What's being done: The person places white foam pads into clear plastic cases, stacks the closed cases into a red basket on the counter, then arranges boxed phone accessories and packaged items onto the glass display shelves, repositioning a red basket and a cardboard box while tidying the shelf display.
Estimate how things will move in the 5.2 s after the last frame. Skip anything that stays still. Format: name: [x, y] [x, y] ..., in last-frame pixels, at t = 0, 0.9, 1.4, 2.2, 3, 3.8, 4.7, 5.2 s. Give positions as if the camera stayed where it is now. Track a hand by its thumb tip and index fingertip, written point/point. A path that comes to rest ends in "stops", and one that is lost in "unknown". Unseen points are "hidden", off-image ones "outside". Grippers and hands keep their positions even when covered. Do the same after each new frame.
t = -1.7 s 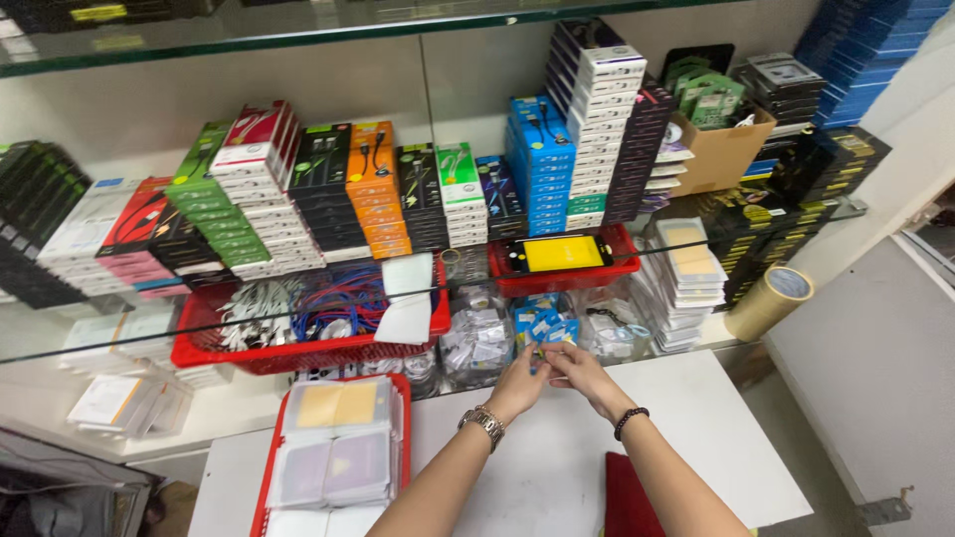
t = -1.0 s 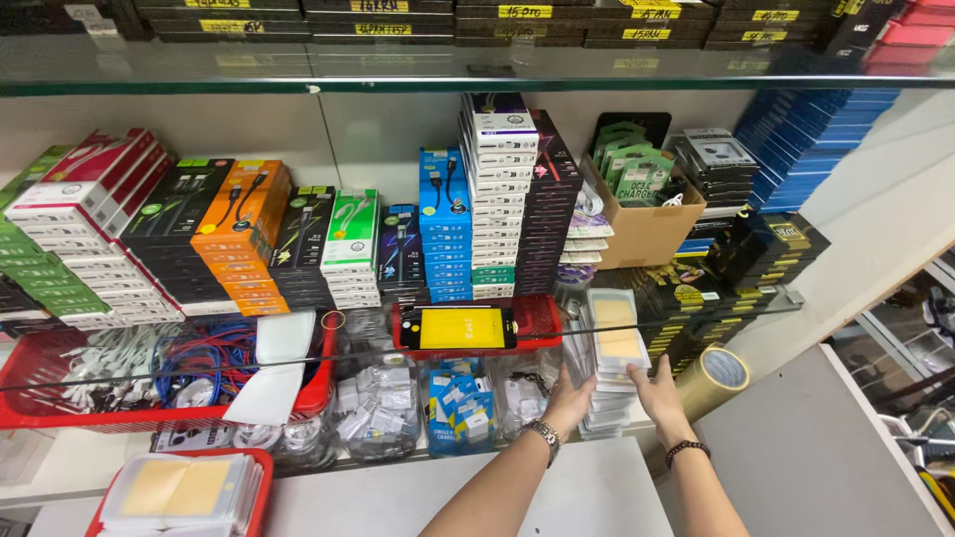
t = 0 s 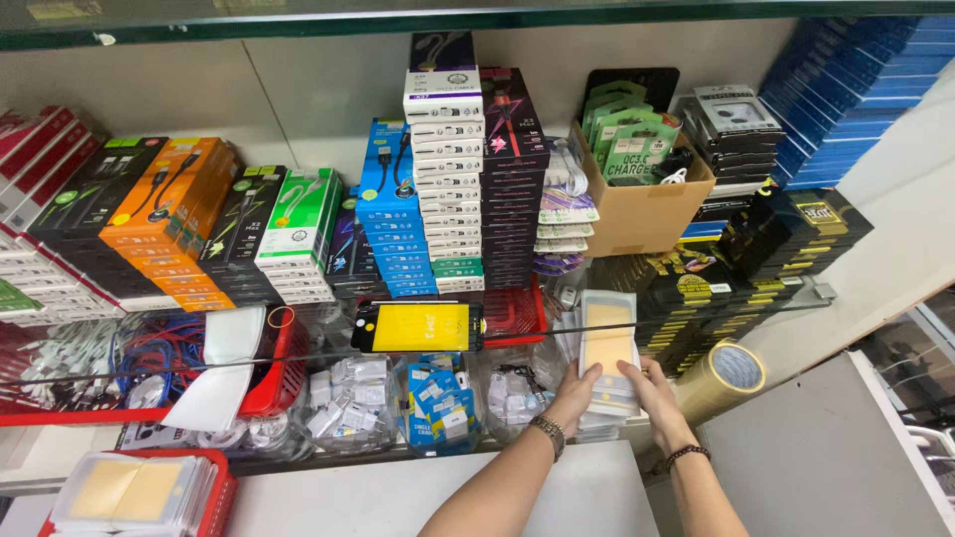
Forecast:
bundle of clear cases with yellow inserts: [609, 340] [409, 510] [326, 509] [327, 510] [257, 514] outside outside outside
bundle of clear cases with yellow inserts: hidden hidden hidden hidden [355, 521] [355, 521] outside outside
left hand: [601, 361]/[593, 352] [412, 462]/[410, 447] [329, 493]/[311, 499] [332, 500]/[334, 496] [275, 518]/[249, 507] [186, 534]/[154, 502] [194, 515]/[224, 500] outside
right hand: [623, 364]/[627, 361] [420, 495]/[438, 454] [342, 503]/[371, 460] [341, 513]/[376, 467] [301, 513]/[316, 461] [335, 431]/[353, 407] [246, 524]/[270, 489] outside/[211, 504]

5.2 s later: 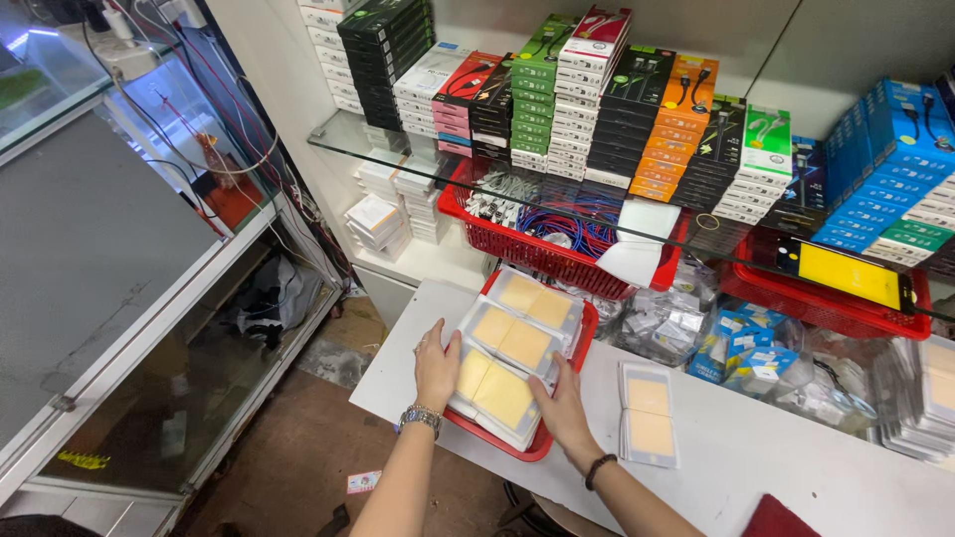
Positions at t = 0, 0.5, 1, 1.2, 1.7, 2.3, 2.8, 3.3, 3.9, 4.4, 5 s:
red plastic basket of cases: [515, 368] [515, 368] [515, 368] [515, 368] [515, 368] [509, 383] [522, 366] [522, 366] [522, 366] [522, 366] [492, 362]
bundle of clear cases with yellow inserts: [648, 415] [653, 416] [645, 412] [619, 362] [532, 296] [523, 299] stops
left hand: [456, 335]/[443, 323] [489, 330]/[471, 305] [558, 370]/[549, 333] [558, 372]/[551, 333] [557, 374]/[549, 341] [489, 321]/[468, 316] [661, 391]/[658, 359] [837, 471]/[812, 436] [783, 397]/[779, 387] [517, 321]/[514, 312] [446, 311]/[438, 318]
right hand: [530, 379]/[556, 350] [610, 385]/[639, 366] [619, 431]/[658, 397] [615, 390]/[632, 351] [534, 321]/[538, 292] [563, 377]/[577, 369] [727, 459]/[758, 444] [940, 468]/[937, 476] [789, 383]/[769, 397] [595, 345]/[583, 342] [547, 370]/[567, 341]

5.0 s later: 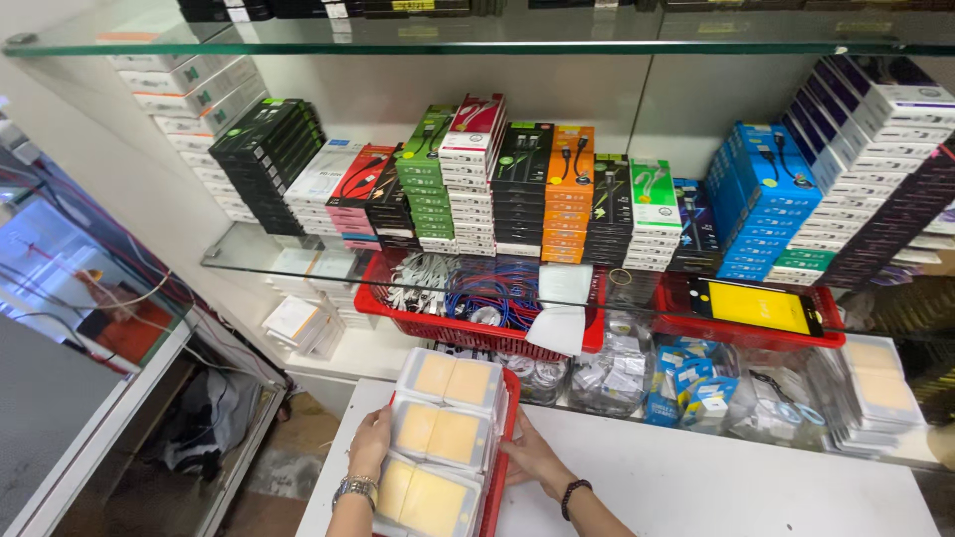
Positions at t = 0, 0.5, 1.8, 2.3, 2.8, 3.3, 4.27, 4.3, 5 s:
bundle of clear cases with yellow inserts: [877, 376] [877, 376] [877, 376] [877, 376] [877, 376] [877, 376] [843, 394] [842, 392] [879, 410]
white foam sheets: [561, 307] [563, 316] [502, 420] [501, 415] hidden hidden hidden hidden hidden
left hand: [387, 406]/[382, 411] [517, 372]/[513, 356] [503, 441]/[497, 453] [499, 452]/[496, 441] [500, 449]/[489, 431] [677, 435]/[665, 416] [827, 428]/[786, 413] [827, 428]/[785, 414] [826, 425]/[823, 434]
right hand: [503, 446]/[519, 406] [569, 341]/[591, 338] [510, 424]/[497, 435] [510, 425]/[518, 398] [500, 410]/[530, 390] [672, 414]/[670, 407] [824, 407]/[846, 419] [821, 407]/[846, 419] [887, 426]/[861, 417]

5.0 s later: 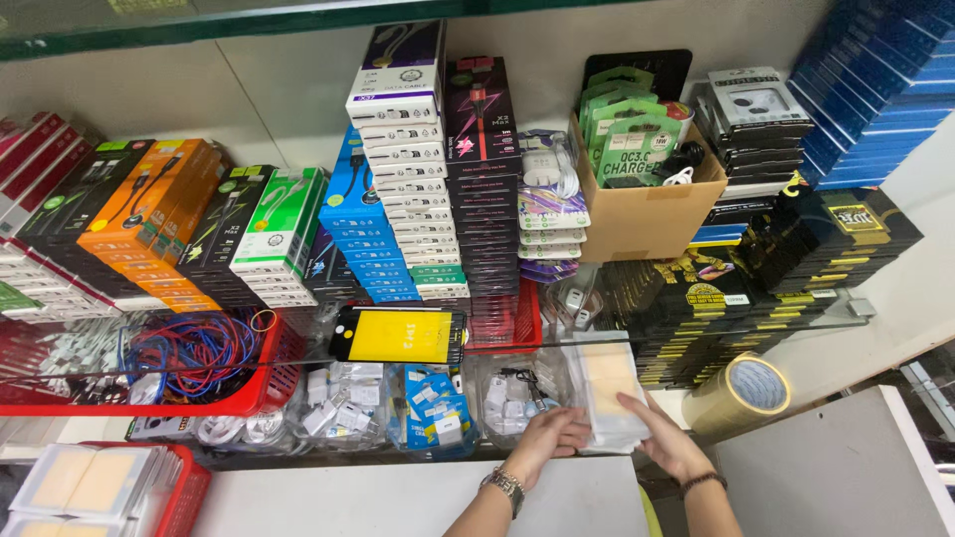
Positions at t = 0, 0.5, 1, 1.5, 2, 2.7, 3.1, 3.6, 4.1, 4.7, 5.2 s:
bundle of clear cases with yellow inserts: [609, 388] [491, 466] [318, 475] [110, 523] [101, 530] outside hidden hidden hidden hidden hidden
bundle of clear cases with yellow inserts: hidden hidden [220, 521] outside [48, 523] [50, 470] [74, 471] stops
left hand: [572, 410]/[582, 415] [455, 459]/[487, 455] [179, 514]/[233, 492] outside [11, 518]/[96, 481] outside/[13, 525] outside/[6, 502] [86, 471]/[123, 451] [292, 465]/[303, 443] [570, 477]/[567, 458] [599, 448]/[569, 422]
right hand: [625, 399]/[621, 387] [521, 473]/[527, 446] [335, 453]/[335, 444] [114, 511]/[107, 466] outside/[58, 474] [21, 522]/[51, 447] outside/[63, 498] [157, 486]/[228, 443] [378, 455]/[374, 448] [610, 424]/[623, 420] [599, 413]/[621, 408]

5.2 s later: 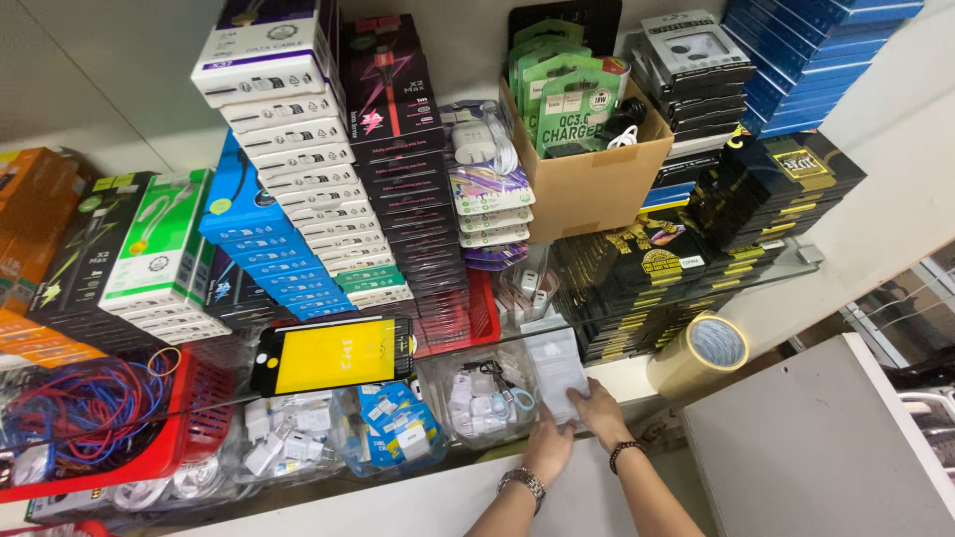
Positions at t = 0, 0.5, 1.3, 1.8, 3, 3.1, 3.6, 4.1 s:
red plastic basket of cases: [67, 530] [67, 530] [67, 530] [67, 530] [67, 530] [67, 530] outside outside
bundle of clear cases with white pads: [558, 373] [567, 376] outside outside outside stops
left hand: [570, 423]/[539, 401] [578, 418]/[560, 401] [146, 528]/[147, 505] outside [251, 510]/[244, 484] [207, 512]/[201, 489] outside outside
right hand: [567, 387]/[587, 379] [581, 380]/[595, 382] outside/[295, 505] outside outside/[457, 510] [405, 523]/[410, 478] [194, 528]/[204, 528] [235, 527]/outside

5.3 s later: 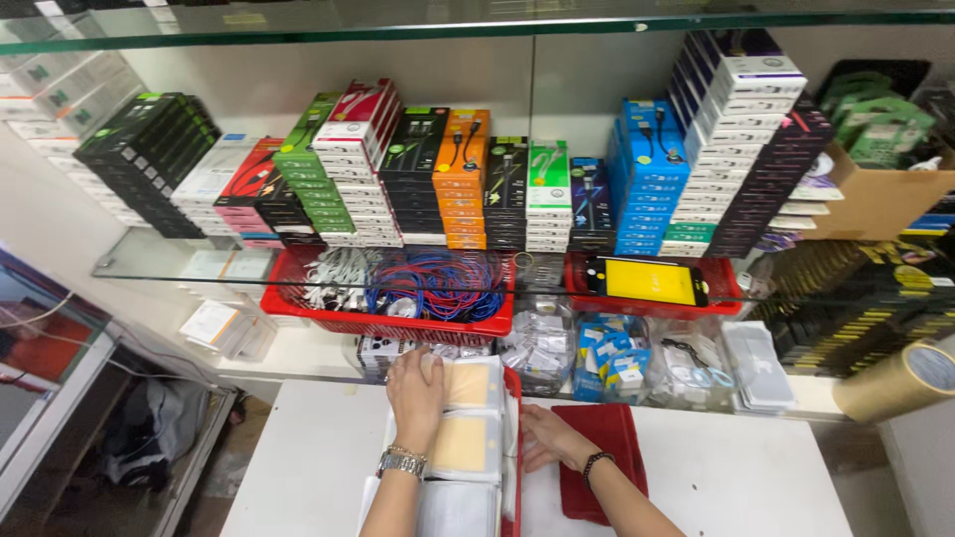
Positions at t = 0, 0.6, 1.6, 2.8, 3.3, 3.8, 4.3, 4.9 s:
red plastic basket of cases: [448, 462] [401, 452] [365, 440] [365, 440] [365, 440] [401, 462] [625, 461] [677, 453]
dark red cloth: [601, 459] [601, 459] [585, 443] [752, 344] stops
left hand: [438, 359]/[424, 347] [340, 402]/[355, 432] [559, 408]/[568, 409] [442, 367]/[443, 355] [298, 400]/[295, 404] [363, 410]/[374, 429] [555, 420]/[567, 424] [428, 313]/[422, 317]
right hand: [520, 418]/[518, 412] [458, 449]/[461, 426] [612, 439]/[594, 429] [506, 319]/[502, 316] [475, 386]/[478, 396] [496, 430]/[490, 425] [681, 424]/[674, 417] [737, 403]/[721, 427]

